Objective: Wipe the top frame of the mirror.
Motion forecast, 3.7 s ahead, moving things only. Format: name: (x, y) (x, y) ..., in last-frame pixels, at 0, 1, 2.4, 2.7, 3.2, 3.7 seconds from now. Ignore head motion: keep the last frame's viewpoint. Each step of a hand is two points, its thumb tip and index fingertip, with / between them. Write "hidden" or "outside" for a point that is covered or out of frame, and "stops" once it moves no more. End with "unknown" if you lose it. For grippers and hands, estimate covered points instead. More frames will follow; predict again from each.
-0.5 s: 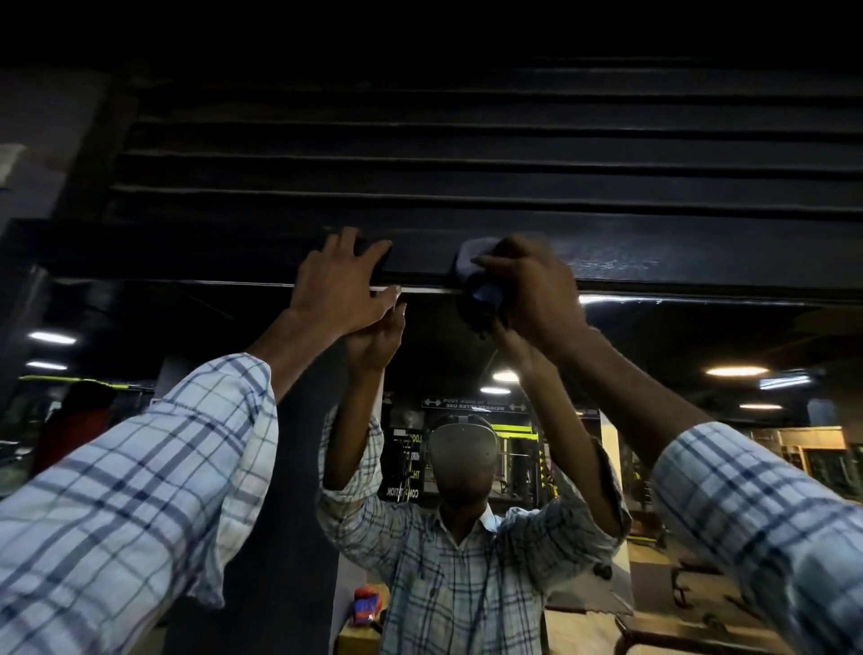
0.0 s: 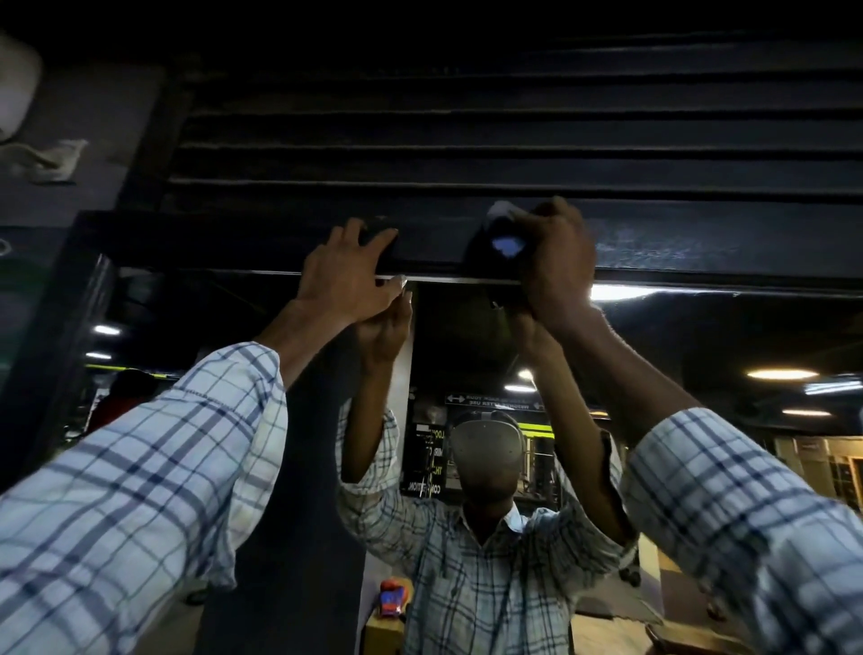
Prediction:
dark blue rag: (502, 240) (332, 237) (111, 236) (79, 233) (99, 247) (260, 253)
left hand: (404, 279)/(391, 223) (254, 274)/(248, 222) (82, 267)/(72, 230) (66, 276)/(57, 233) (65, 279)/(56, 240) (192, 292)/(182, 232)
right hand: (502, 239)/(508, 222) (333, 235)/(341, 217) (82, 220)/(113, 212) (51, 227)/(88, 216) (87, 238)/(96, 225) (257, 272)/(262, 241)

